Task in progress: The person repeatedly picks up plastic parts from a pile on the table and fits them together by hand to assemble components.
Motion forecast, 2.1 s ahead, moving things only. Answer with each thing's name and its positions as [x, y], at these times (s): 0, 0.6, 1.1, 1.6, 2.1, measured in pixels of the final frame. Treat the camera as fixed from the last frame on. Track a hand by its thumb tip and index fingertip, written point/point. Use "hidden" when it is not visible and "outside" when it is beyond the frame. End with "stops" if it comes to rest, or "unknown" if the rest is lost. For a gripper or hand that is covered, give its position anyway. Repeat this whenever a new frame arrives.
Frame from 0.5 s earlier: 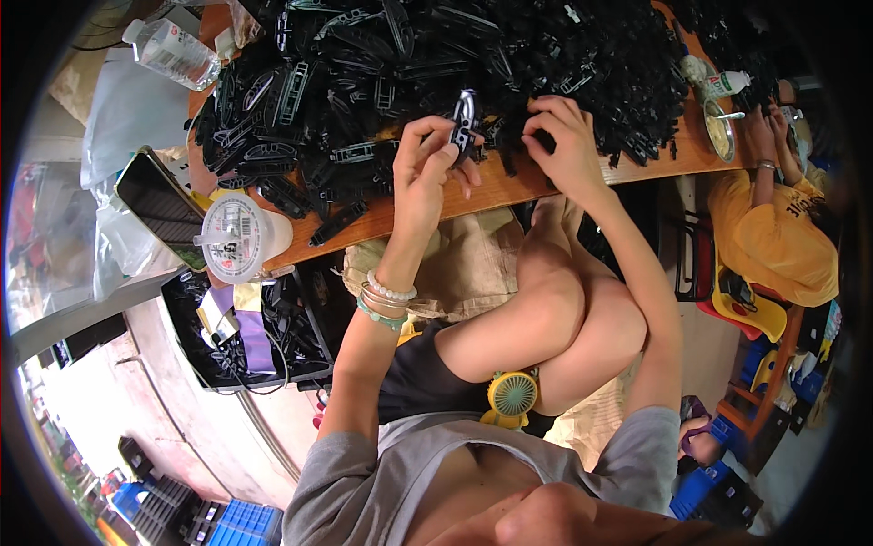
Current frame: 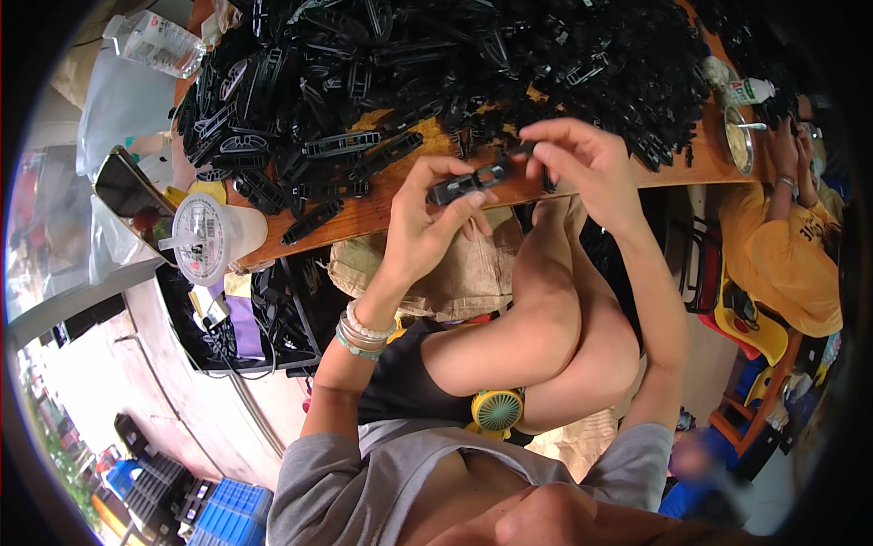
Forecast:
black plastic shell with silver trim: [468, 183] [464, 210] [460, 246] hidden hidden
small black plastic insert: [521, 149] [488, 206] hidden hidden hidden
black plastic shell with silver trim: hidden [556, 145] [556, 145] [558, 149] [531, 146]
small black plastic insert: hidden hidden hidden [607, 146] [576, 132]
left hand: [475, 193]/[460, 172] [472, 216]/[463, 196] [446, 233]/[448, 224] [559, 180]/[549, 151] [490, 157]/[497, 141]
right hand: [538, 145]/[527, 134] [494, 214]/[498, 203] [466, 260]/[469, 245] [594, 134]/[598, 128] [582, 135]/[576, 122]

